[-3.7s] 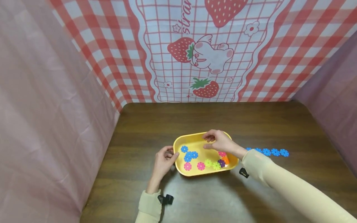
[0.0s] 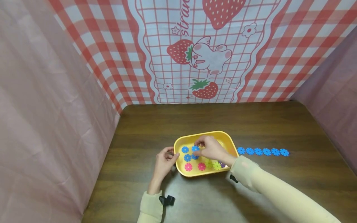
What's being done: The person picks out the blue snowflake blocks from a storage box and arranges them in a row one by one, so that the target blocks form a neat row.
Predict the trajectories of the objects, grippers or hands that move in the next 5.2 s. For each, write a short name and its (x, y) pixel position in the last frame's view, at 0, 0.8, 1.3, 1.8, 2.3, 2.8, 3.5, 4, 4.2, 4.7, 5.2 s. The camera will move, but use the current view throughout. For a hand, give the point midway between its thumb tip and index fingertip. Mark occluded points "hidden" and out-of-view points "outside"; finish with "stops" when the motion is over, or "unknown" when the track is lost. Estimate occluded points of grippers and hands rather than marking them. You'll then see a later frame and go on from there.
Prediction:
blue snowflake block: (196, 149) (213, 142) (229, 136) (248, 133) (268, 137) (283, 139) (293, 147) (293, 150) stops
right hand: (197, 149) (214, 143) (230, 137) (248, 133) (267, 137) (282, 139) (292, 147) (293, 149) stops

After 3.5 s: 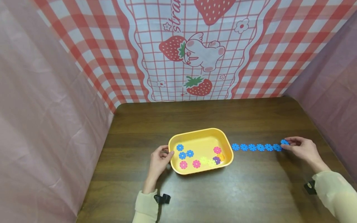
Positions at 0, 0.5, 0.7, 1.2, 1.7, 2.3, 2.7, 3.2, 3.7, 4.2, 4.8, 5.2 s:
right hand: (285, 142) (286, 145) (286, 146) (285, 146) (286, 146) (287, 146) (288, 141) (279, 135) (261, 133) (243, 134) (222, 138) (212, 141)

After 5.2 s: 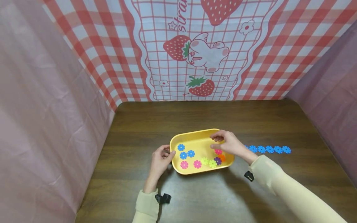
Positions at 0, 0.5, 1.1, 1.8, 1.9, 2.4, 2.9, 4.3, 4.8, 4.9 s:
blue snowflake block: (191, 154) (191, 154) (191, 154) (191, 154) (191, 154) (191, 154) (191, 154) (198, 148) (203, 145) (206, 144)
right hand: (214, 142) (204, 146) (196, 149) (193, 153) (193, 154) (193, 154) (193, 154) (200, 148) (205, 146) (208, 145)

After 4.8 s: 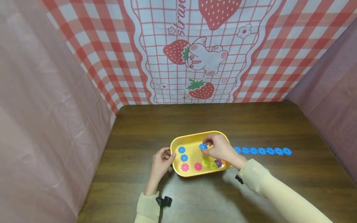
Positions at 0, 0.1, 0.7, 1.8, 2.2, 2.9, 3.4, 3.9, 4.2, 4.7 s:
blue snowflake block: (203, 147) (206, 146) (222, 142) (250, 138) (261, 139) (280, 141) (288, 145) (294, 150) stops
right hand: (205, 148) (208, 147) (225, 141) (252, 138) (262, 139) (281, 141) (289, 145) (295, 149) stops

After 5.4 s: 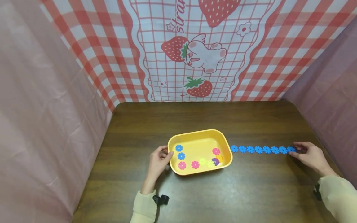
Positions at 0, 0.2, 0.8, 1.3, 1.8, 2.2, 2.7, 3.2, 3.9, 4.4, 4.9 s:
right hand: (293, 147) (292, 144) (274, 136) (254, 135) (231, 138) (216, 140) (205, 142) (195, 146) (185, 152) (184, 155) (184, 156)

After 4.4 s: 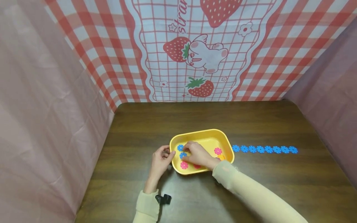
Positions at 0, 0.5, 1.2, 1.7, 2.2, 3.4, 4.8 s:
blue snowflake block: (183, 155) (183, 155) (184, 154) (187, 151) (193, 146) (215, 141) (255, 135)
right hand: (186, 154) (186, 156) (186, 155) (189, 152) (195, 146) (216, 142) (256, 135)

